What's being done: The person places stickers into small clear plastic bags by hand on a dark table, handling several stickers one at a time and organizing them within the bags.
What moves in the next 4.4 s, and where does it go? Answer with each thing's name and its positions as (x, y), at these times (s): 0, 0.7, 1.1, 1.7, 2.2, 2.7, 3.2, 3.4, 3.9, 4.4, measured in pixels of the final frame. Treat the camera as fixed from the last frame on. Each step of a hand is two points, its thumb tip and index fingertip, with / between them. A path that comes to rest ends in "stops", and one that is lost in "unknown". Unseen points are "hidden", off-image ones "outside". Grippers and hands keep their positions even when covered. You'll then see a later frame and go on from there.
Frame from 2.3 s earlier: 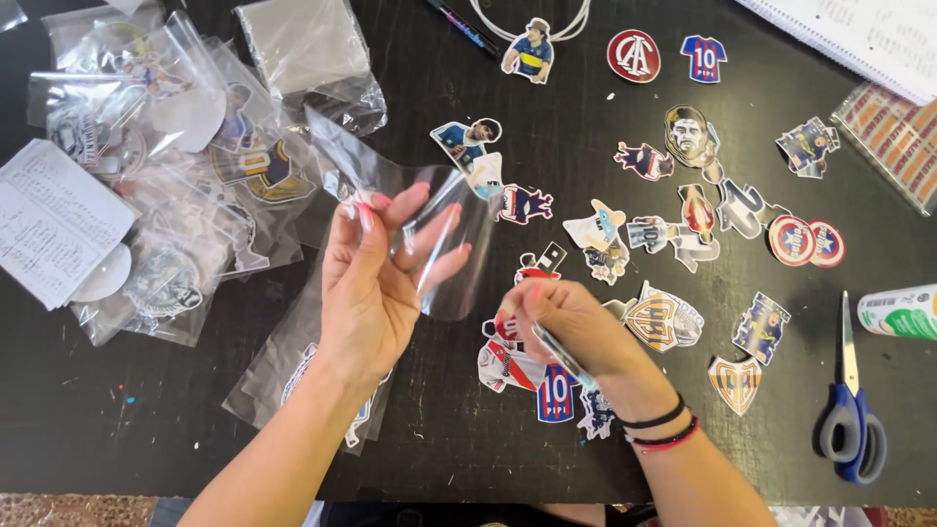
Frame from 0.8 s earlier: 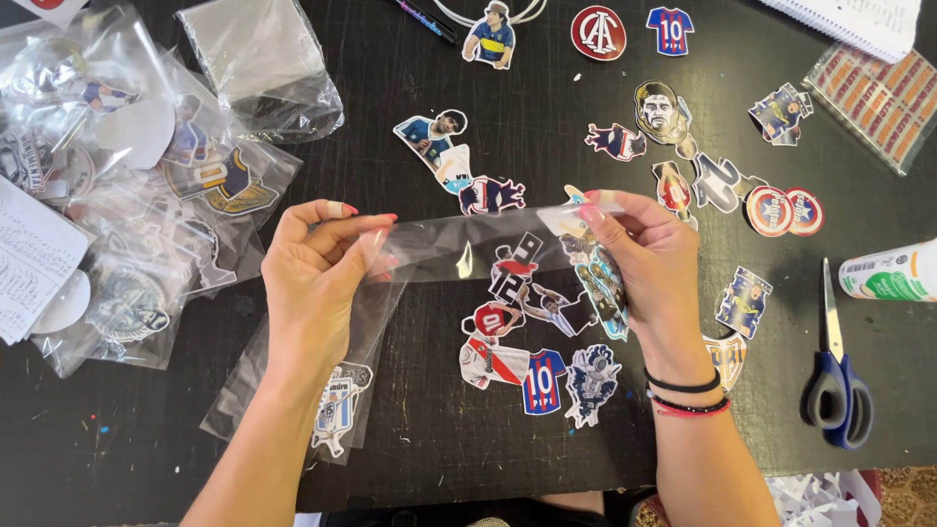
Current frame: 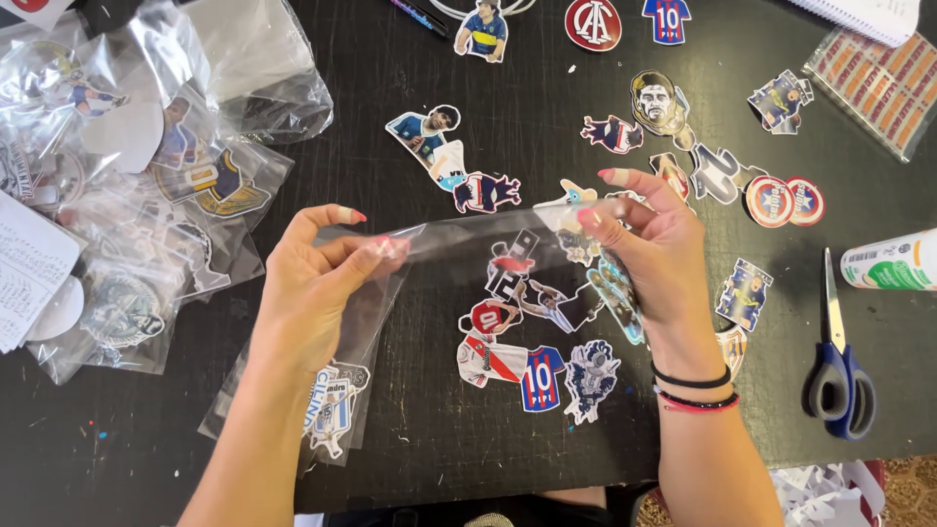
clear plastic bag: (490, 239) (493, 470) (443, 459) (454, 444) (471, 446) (458, 448) (473, 418) (472, 419) (474, 432) (473, 437)
bunch of light blue trophy stickers: (615, 293) (659, 497) (568, 486) (585, 407) (557, 345) (527, 369) (540, 459) (572, 445) (510, 391) (492, 414)
left hand: (381, 243)/(354, 216) (518, 438)/(518, 347) (476, 384)/(461, 355) (484, 392)/(462, 350) (490, 403)/(480, 354) (499, 402)/(471, 355) (468, 388)/(447, 367) (458, 388)/(460, 382) (498, 405)/(476, 357) (483, 383)/(459, 343)
right hand: (578, 216)/(604, 174) (531, 407)/(520, 338) (547, 392)/(534, 361) (613, 410)/(615, 365) (585, 348)/(610, 320) (564, 367)/(568, 335) outside (627, 515)/(634, 495) (552, 392)/(547, 373) (511, 424)/(517, 366)

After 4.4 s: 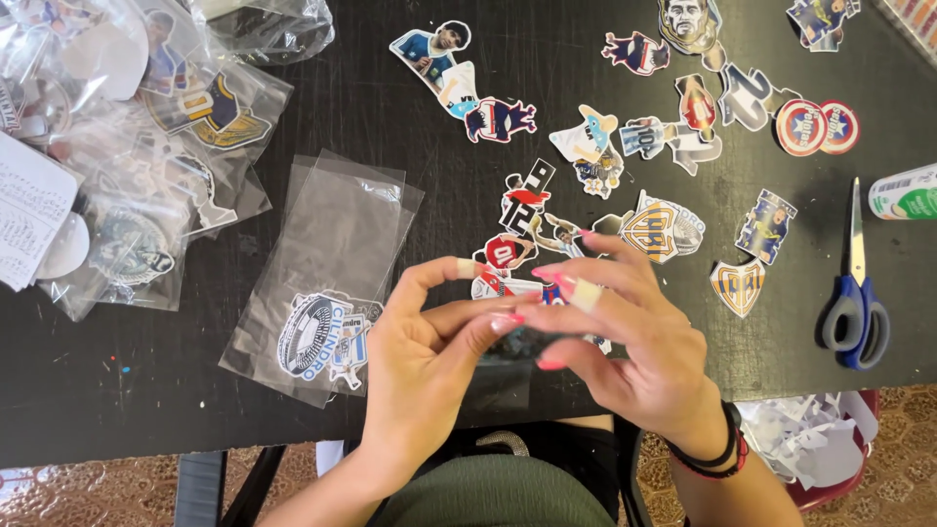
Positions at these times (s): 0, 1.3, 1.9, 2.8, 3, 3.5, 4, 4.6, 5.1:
clear plastic bag: (498, 366) (274, 345) (270, 317) stops
bunch of light blue trophy stickers: (515, 344) (283, 377) (271, 342) stops
blue and red number 10 jersey sticker: (553, 296) (553, 296) (553, 296) (519, 299) (515, 298) (433, 262) (442, 278) (440, 278) (419, 277)
blue and red number 10 jersey sticker: hidden hidden hidden outside outside (430, 253) (439, 273) (437, 275) (415, 275)
pack of clear plastic bags: (263, 25) (263, 25) (263, 25) (263, 25) (263, 25) (263, 25) outside outside (308, 16)
left hand: (507, 313)/(481, 274) (318, 310)/(259, 254) (524, 335)/(510, 311) (512, 294)/(491, 271) (506, 285)/(487, 264) (440, 252)/(406, 231) (441, 264)/(424, 239) (440, 266)/(423, 244) (417, 281)/(407, 243)
right hand: (537, 352)/(544, 294) (572, 326)/(578, 245) (564, 321)/(566, 236) outside outside (436, 273)/(407, 164) (250, 8)/outside outside outside

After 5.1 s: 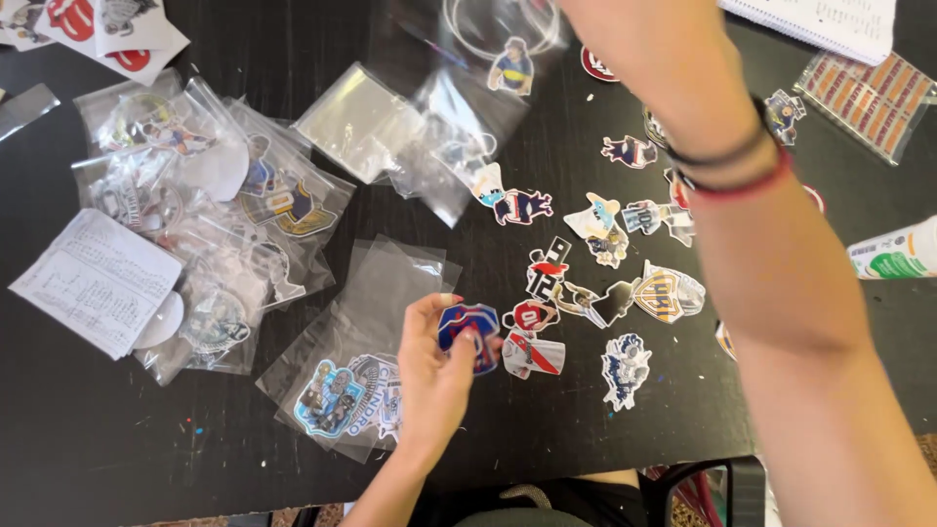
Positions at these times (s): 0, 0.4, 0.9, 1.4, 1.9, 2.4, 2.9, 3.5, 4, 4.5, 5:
blue and red number 10 jersey sticker: (470, 337) (502, 427) (580, 488) (504, 441) (493, 441) (530, 496) (523, 497) (528, 494) (526, 482) (539, 431) (601, 380)
blue and red number 10 jersey sticker: (470, 334) (506, 425) (589, 482) (514, 437) (501, 438) (542, 492) (535, 493) (536, 490) (532, 479) (543, 429) (604, 379)
clear plastic bag: (461, 102) (633, 311) (698, 397) (607, 390) (580, 389) (611, 463) (585, 451) (578, 441) (571, 428) (560, 379) (567, 433)
left hand: (467, 340)/(458, 308) (519, 364)/(502, 340) (615, 427)/(610, 395) (528, 384)/(494, 356) (488, 373)/(476, 361) (563, 459)/(554, 420) (551, 443)/(546, 426) (550, 441)/(543, 419) (553, 430)/(534, 402) (539, 376)/(510, 353) (553, 395)/(518, 343)
right hand: outside/(558, 37) (720, 229)/(709, 227) (802, 363)/(798, 363) (689, 390)/(702, 373) (667, 410)/(660, 367) (612, 437)/(607, 405) (580, 448)/(600, 413) (598, 408)/(584, 419) (580, 423)/(595, 365) (556, 442)/(569, 386) (624, 389)/(648, 344)

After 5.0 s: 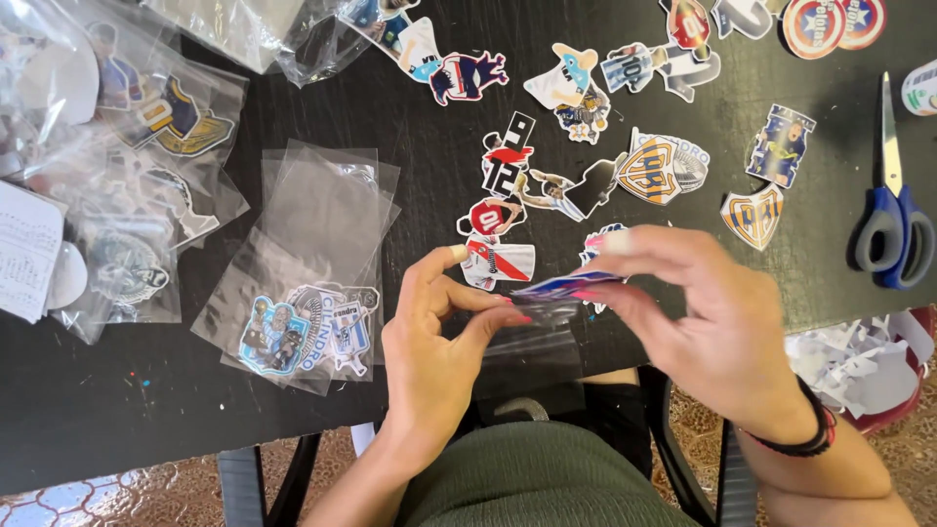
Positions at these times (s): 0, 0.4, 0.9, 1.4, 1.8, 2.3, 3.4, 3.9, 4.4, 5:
blue and red number 10 jersey sticker: (565, 287) (557, 286) (551, 294) (498, 354) (480, 354) (341, 388) (286, 298) stops
blue and red number 10 jersey sticker: (565, 287) (557, 286) (551, 294) (498, 354) (480, 354) (341, 388) (286, 298) stops
pack of clear plastic bags: (256, 29) (256, 29) (256, 29) (256, 29) (256, 29) (256, 29) outside outside outside outside
clear plastic bag: (527, 351) (530, 358) (521, 366) (499, 365) (499, 353) (395, 313) (310, 244) stops
clear plastic bag: hidden hidden hidden hidden hidden hidden hidden hidden (194, 74) (532, 382)
left hand: (512, 308)/(466, 254) (514, 309)/(469, 251) (510, 308)/(477, 257) (481, 304)/(433, 276) (523, 406)/(478, 292) (323, 367)/(307, 338) (297, 338)/(244, 302) (268, 323)/(228, 305) (283, 360)/(201, 339) (518, 378)/(508, 335)
right hand: (592, 295)/(619, 237) (583, 293)/(613, 236) (560, 312)/(545, 256) (525, 389)/(511, 294) (530, 406)/(523, 335) (546, 281)/(555, 217) (239, 6)/(270, 6) unknown

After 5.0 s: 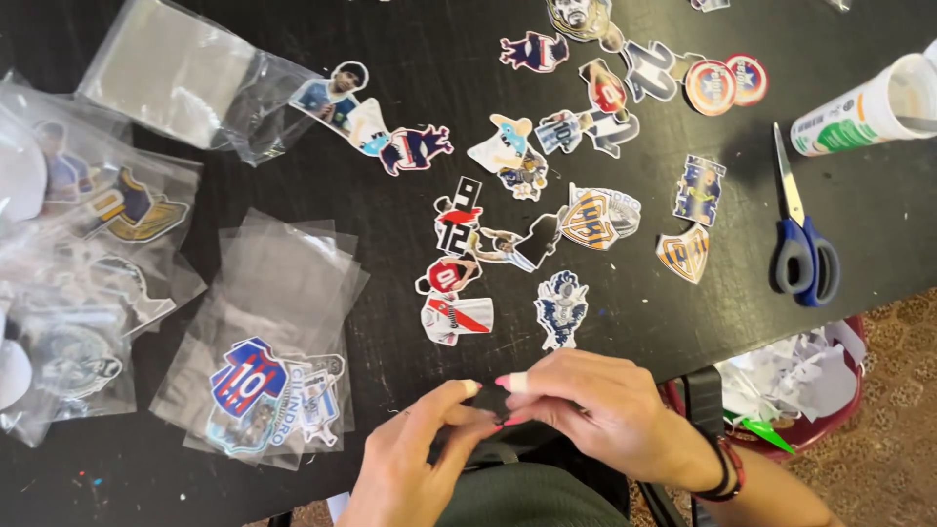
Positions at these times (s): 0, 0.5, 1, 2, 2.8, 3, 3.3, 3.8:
clear plastic bag: (495, 436) (506, 385) (489, 411) (482, 423) (459, 407) (458, 405) (458, 384) (450, 384)
dark blue and yellow footballer sticker: (698, 190) (698, 190) (698, 190) hidden outside (675, 18) (607, 125) (464, 272)
dark blue and yellow footballer sticker: hidden hidden hidden outside outside (677, 18) (605, 132) (454, 284)
left hand: (483, 431)/(470, 390) (393, 396)/(368, 381) (369, 413)/(345, 392) (445, 391)/(448, 373) (421, 383)/(439, 367) (451, 375)/(456, 363) (449, 364)/(462, 355) (442, 355)/(461, 348)
right hand: (516, 410)/(512, 380) (611, 356)/(622, 319) (632, 311)/(645, 284) outside outside outside (628, 132)/(596, 92) (483, 271)/(465, 200)

